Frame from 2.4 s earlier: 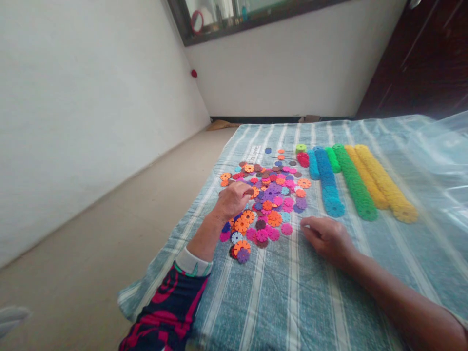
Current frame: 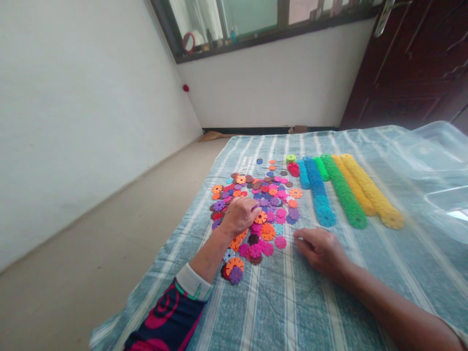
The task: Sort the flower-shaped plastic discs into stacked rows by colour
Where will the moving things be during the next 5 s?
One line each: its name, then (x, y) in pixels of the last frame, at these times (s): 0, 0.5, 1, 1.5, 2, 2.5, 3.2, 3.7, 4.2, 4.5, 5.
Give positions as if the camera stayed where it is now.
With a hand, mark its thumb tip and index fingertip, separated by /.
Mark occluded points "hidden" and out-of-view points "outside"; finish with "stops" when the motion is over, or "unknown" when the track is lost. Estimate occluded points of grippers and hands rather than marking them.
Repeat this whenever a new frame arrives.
small light blue flower disc: (230, 181) (230, 181) (230, 181) (230, 181) (228, 180) (264, 181) (306, 179) (303, 180) (306, 184) stops
left hand: (260, 210)/(259, 211) (269, 207)/(272, 200) (257, 203)/(255, 202) (224, 185)/(227, 180) (226, 183)/(229, 179) (261, 184)/(265, 184) (298, 181)/(303, 181) (295, 184)/(298, 182) (297, 185)/(301, 180) (275, 181)/(275, 182) (246, 193)/(251, 189)

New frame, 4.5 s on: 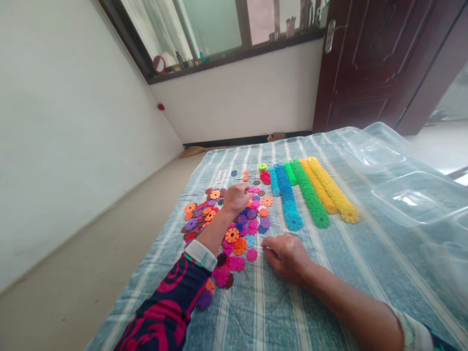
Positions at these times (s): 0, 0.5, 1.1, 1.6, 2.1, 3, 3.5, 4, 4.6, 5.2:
left hand: (249, 194)/(250, 194) (223, 209)/(228, 205) (222, 205)/(225, 209) (229, 200)/(231, 207) (270, 191)/(272, 197) (208, 224)/(213, 225) (198, 231)/(199, 226) (192, 235)/(197, 227) (192, 236)/(196, 229) (192, 234)/(194, 230)
right hand: (268, 249)/(268, 255) (268, 249)/(268, 254) (271, 249)/(269, 251) (270, 249)/(269, 251) (268, 248)/(267, 252) (271, 252)/(269, 255) (238, 252)/(240, 259) (214, 238)/(217, 234) (195, 236)/(201, 229) (198, 233)/(203, 230)

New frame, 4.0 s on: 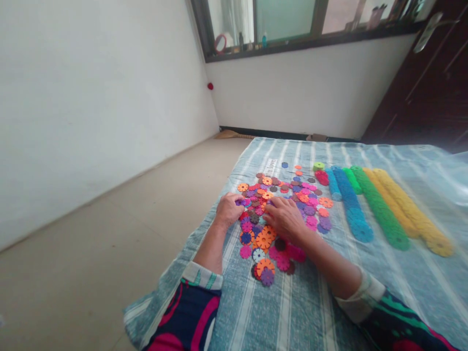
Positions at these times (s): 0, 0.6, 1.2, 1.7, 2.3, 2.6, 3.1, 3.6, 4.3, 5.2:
small blue flower disc: hidden hidden hidden (254, 200) (281, 188) (340, 187) (358, 186) (358, 185) (354, 187) (340, 182)
left hand: (240, 207)/(245, 202) (240, 208)/(244, 203) (241, 207)/(244, 204) (244, 206)/(246, 195) (247, 201)/(247, 199) (245, 195)/(244, 197) (317, 190)/(316, 192) (330, 191)/(328, 189) stops
right hand: (265, 216)/(266, 214) (245, 208)/(249, 204) (247, 207)/(250, 206) (256, 204)/(255, 202) (280, 191)/(278, 193) (338, 188)/(334, 189) (356, 186)/(352, 187) (356, 184)/(350, 185) (353, 184)/(349, 186) (340, 181)/(334, 183)

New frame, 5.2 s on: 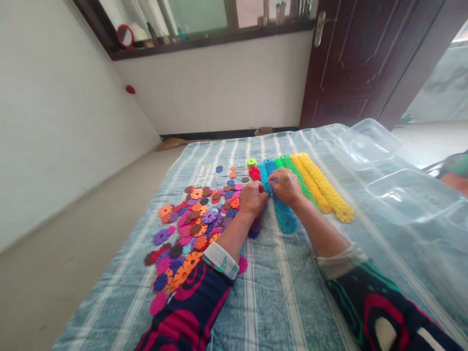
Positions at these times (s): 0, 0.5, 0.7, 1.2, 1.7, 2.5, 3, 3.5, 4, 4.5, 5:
left hand: (263, 195)/(264, 193) (264, 194)/(263, 190) (265, 194)/(264, 186) (266, 194)/(266, 190) (267, 194)/(265, 190) (248, 192)/(247, 195) (200, 229)/(204, 229) (192, 228)/(200, 226) (177, 221)/(186, 209) (210, 230)/(213, 217) (196, 218)/(204, 212)
right hand: (270, 180)/(267, 184) (272, 181)/(268, 184) (270, 184)/(267, 186) (269, 188)/(267, 189) (271, 187)/(267, 186) (260, 194)/(258, 198) (250, 259)/(252, 270) (249, 262)/(252, 273) stops

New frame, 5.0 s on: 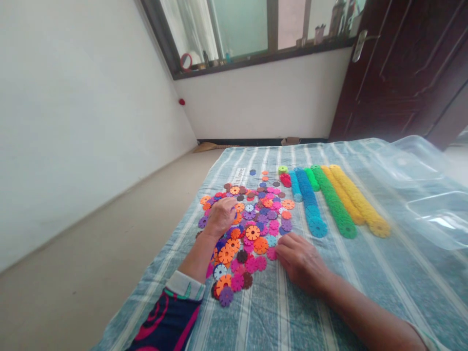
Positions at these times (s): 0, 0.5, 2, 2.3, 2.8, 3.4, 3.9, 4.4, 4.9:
small light blue flower disc: hidden hidden hidden hidden (266, 211) (271, 213) (281, 216) (297, 200) (301, 191)
left hand: (234, 208)/(240, 205) (265, 207)/(269, 205) (249, 208)/(251, 206) (272, 217)/(274, 210) (268, 215)/(268, 217) (272, 216)/(271, 221) (279, 221)/(277, 226) (269, 212)/(270, 217) (246, 197)/(248, 199)
right hand: (278, 252)/(281, 263) (277, 251)/(280, 260) (278, 250)/(282, 261) (278, 250)/(281, 260) (278, 249)/(282, 260) (286, 227)/(282, 226) (287, 219)/(286, 224) (298, 202)/(296, 207) (304, 190)/(302, 195)

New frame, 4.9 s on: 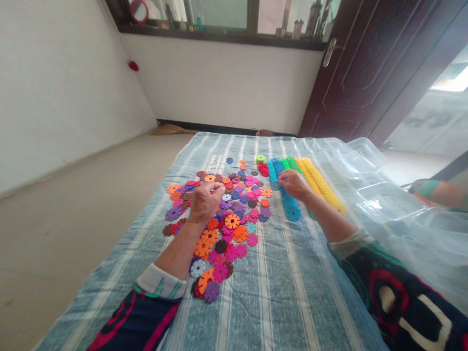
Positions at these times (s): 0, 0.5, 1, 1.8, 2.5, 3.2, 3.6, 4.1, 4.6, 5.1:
left hand: (223, 187)/(225, 190) (213, 187)/(214, 189) (215, 188)/(217, 191) (216, 190)/(218, 192) (217, 191)/(218, 193) (219, 192)/(220, 195) (203, 196)/(205, 198) (199, 200)/(201, 203) stops
right hand: (280, 181)/(277, 186) (279, 181)/(277, 186) (281, 182)/(279, 186) (274, 190)/(270, 185) (284, 185)/(277, 181) (285, 190)/(279, 190) (284, 193)/(278, 193) (269, 203)/(267, 207) (250, 230)/(248, 227) (253, 235)/(246, 227)

